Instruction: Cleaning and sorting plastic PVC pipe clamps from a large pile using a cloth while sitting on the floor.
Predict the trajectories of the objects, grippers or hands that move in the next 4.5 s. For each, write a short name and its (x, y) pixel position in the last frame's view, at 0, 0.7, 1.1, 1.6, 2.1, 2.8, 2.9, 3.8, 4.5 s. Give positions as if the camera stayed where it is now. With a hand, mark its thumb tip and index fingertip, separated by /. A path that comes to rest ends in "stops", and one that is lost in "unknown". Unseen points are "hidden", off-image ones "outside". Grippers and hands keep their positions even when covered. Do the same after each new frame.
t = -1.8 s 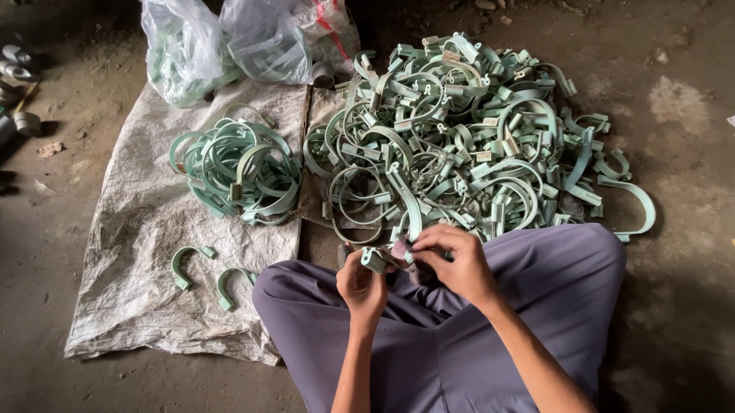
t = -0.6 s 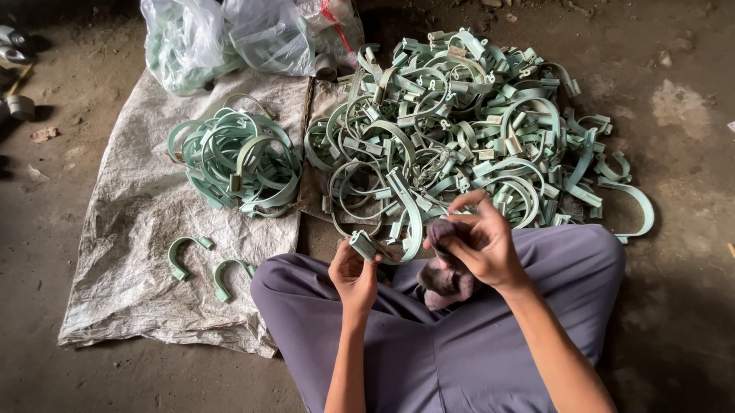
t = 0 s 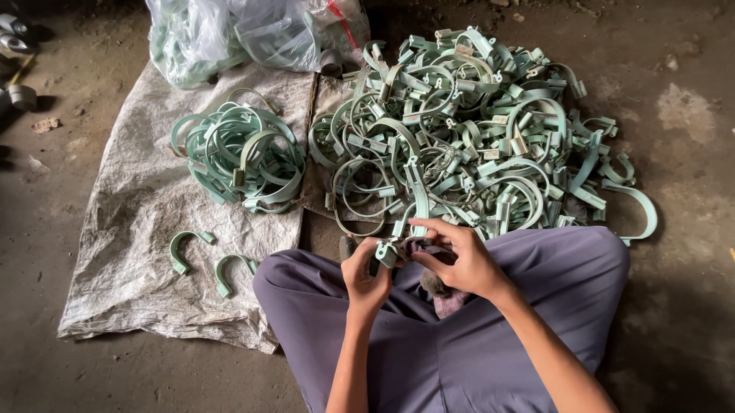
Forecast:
mint green PVC pipe clamp: (416, 220) (433, 229) (427, 227) (444, 236) (422, 264) (425, 248) (422, 254) (415, 242) (412, 240)
purple cleaning cloth: (439, 279) (445, 290) (443, 263) (455, 233) (432, 244) (444, 241) (450, 237) (469, 260) (459, 228)
left hand: (396, 249)/(393, 245) (417, 268)/(426, 265) (414, 263)/(424, 262) (433, 278)/(436, 265) (426, 260)/(418, 259) (422, 255)/(415, 263) (424, 254)/(416, 262) (391, 242)/(395, 235) (393, 248)/(406, 273)
right hand: (413, 253)/(409, 229) (429, 246)/(425, 243) (423, 255)/(419, 254) (439, 223)/(442, 222) (421, 240)/(420, 237) (442, 224)/(440, 222) (448, 205)/(448, 203) (472, 248)/(471, 236) (437, 216)/(439, 211)

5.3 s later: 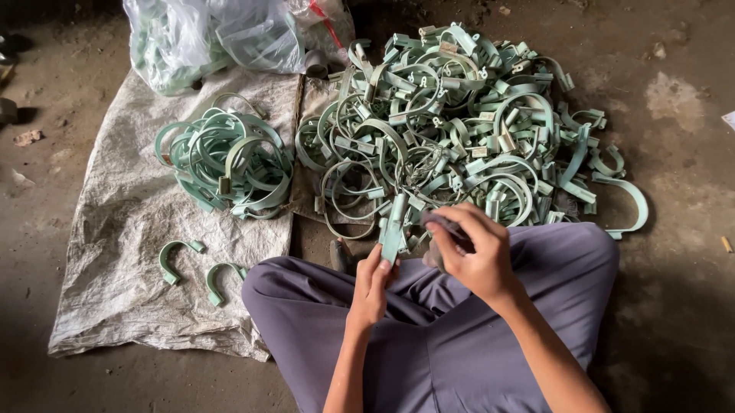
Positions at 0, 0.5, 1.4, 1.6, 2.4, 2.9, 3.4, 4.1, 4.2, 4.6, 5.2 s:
mint green PVC pipe clamp: (393, 233) (404, 231) (394, 246) (395, 246) (406, 244) (295, 178) (197, 127) hidden hidden hidden hidden
purple cleaning cloth: (446, 239) (431, 244) (465, 246) (457, 239) (459, 223) (534, 248) (525, 168) (513, 185) (506, 191) (507, 189) (497, 193)
left hand: (384, 255)/(401, 268) (394, 266)/(410, 267) (375, 259)/(381, 276) (375, 259)/(379, 279) (387, 255)/(396, 275) (312, 185)/(311, 174) (221, 120)/(225, 114) (375, 277)/(380, 269) (389, 286)/(382, 286) (397, 297)/(398, 303) (365, 228)/(362, 211)
right hand: (431, 219)/(433, 214) (408, 242)/(399, 237) (470, 222)/(460, 212) (438, 234)/(440, 210) (435, 202)/(437, 197) (563, 213)/(571, 209) (584, 128)/(596, 124) (540, 160)/(558, 142) (521, 162)/(560, 135) (531, 151)/(548, 147) (523, 161)/(542, 156)

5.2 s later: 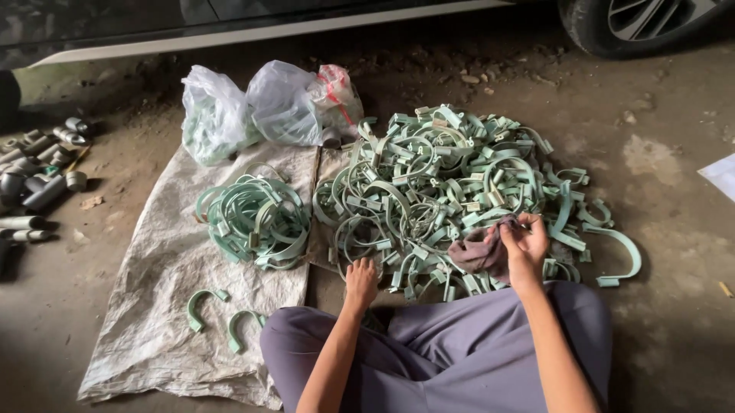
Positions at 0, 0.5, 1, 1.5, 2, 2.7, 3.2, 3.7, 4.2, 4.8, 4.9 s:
purple cleaning cloth: (482, 250) (474, 253) (463, 250) (451, 267) (442, 253) (406, 290) (404, 273) (419, 266) (435, 287) (419, 311) (425, 306)
mint green PVC pipe clamp: hidden (378, 238) (420, 251) (405, 232) (358, 250) (377, 260) (363, 259) (389, 262) (377, 258) (386, 248) (385, 244)
left hand: (376, 283)/(373, 267) (380, 251)/(388, 235) (404, 256)/(401, 228) (386, 294)/(406, 279) (362, 278)/(373, 282) (386, 287)/(381, 284) (376, 290)/(370, 288) (427, 309)/(396, 288) (373, 291)/(381, 287) (360, 281)/(382, 291) (354, 281)/(375, 290)
right hand: (501, 224)/(516, 219) (493, 229)/(503, 219) (441, 258)/(434, 244) (433, 242)/(430, 240) (446, 251)/(448, 236) (417, 269)/(406, 268) (432, 253)/(425, 250) (444, 261)/(439, 243) (437, 274)/(433, 272) (424, 260)/(424, 258) (428, 257)/(426, 256)

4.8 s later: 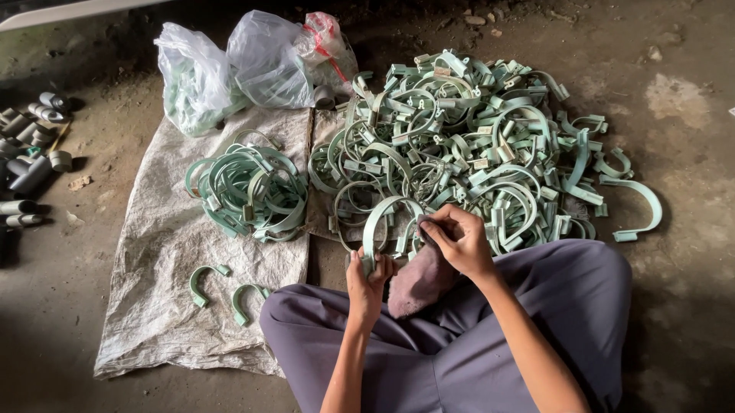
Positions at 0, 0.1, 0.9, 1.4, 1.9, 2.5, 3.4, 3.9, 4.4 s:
purple cleaning cloth: (420, 279) (427, 273) (423, 274) (413, 274) (412, 274) (421, 260) (415, 269) (425, 259) (436, 253)
mint green PVC pipe clamp: (382, 213) (382, 209) (406, 203) (419, 198) (395, 216) (393, 215) (404, 221) (408, 224) (402, 226)
left hand: (356, 250)/(380, 259) (350, 251)/(373, 259) (419, 267)/(404, 237) (398, 258)/(393, 239) (402, 264)/(395, 254) (373, 263)/(396, 264) (389, 265)/(396, 271) (390, 266)/(398, 270) (384, 262)/(397, 267)
right hand: (425, 224)/(425, 222) (428, 221)/(427, 220) (402, 233)/(405, 231) (396, 241)/(394, 235) (393, 246)/(389, 239) (412, 232)/(413, 222) (397, 256)/(385, 253) (422, 231)/(409, 225) (434, 216)/(426, 209)

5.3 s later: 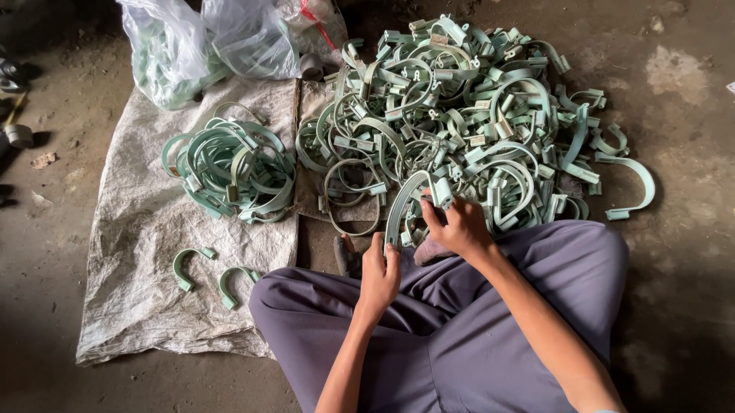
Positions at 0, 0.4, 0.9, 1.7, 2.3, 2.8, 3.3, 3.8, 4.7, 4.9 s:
purple cleaning cloth: (433, 243) (435, 242) (428, 239) (409, 257) (414, 259) (415, 257) (425, 249) (419, 256) (425, 259) (423, 253)
mint green PVC pipe clamp: (404, 201) (416, 199) (401, 203) (400, 200) (399, 203) (400, 206) (409, 214) (414, 207) (407, 217) (409, 215)
left hand: (388, 246)/(395, 245) (394, 248)/(400, 245) (380, 239)/(399, 250) (375, 244)/(391, 247) (383, 245)/(390, 249) (386, 250)/(395, 253) (399, 249)/(405, 258) (410, 251)/(408, 234) (405, 251)/(400, 258) (406, 252)/(399, 262)
right hand: (423, 203)/(424, 198) (416, 197)/(423, 196) (415, 221)/(412, 213) (397, 242)/(381, 238) (399, 234)/(387, 233) (407, 232)/(392, 232) (417, 222)/(409, 204) (415, 241)/(415, 239) (415, 251)/(397, 249) (421, 239)/(400, 223)

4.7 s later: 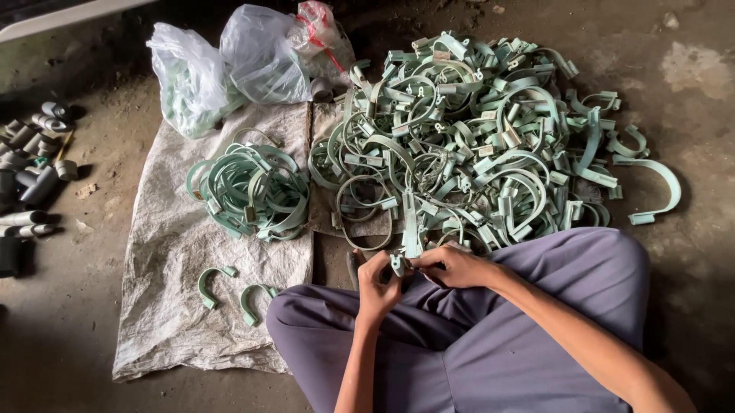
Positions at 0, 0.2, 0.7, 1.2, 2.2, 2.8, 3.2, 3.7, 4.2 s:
purple cleaning cloth: (431, 271) (430, 264) (405, 264) (418, 262) (426, 266) (432, 259) (434, 253) (415, 268) (421, 264)
mint green PVC pipe clamp: (409, 229) (410, 227) (397, 234) (384, 234) (396, 237) (403, 239) (396, 230) (404, 228) (406, 226)
left hand: (408, 263)/(403, 270) (409, 264)/(402, 274) (397, 259)/(388, 250) (401, 257)/(392, 253) (405, 260)/(399, 261) (410, 266)/(403, 266) (403, 257)/(409, 244) (395, 257)/(404, 255) (397, 258)/(405, 253)
right hand: (420, 262)/(403, 261) (428, 250)/(406, 235) (409, 261)/(399, 255) (415, 251)/(407, 244) (417, 249)/(404, 256) (430, 234)/(412, 239) (433, 222)/(424, 209) (405, 246)/(396, 245) (408, 236)/(401, 236)

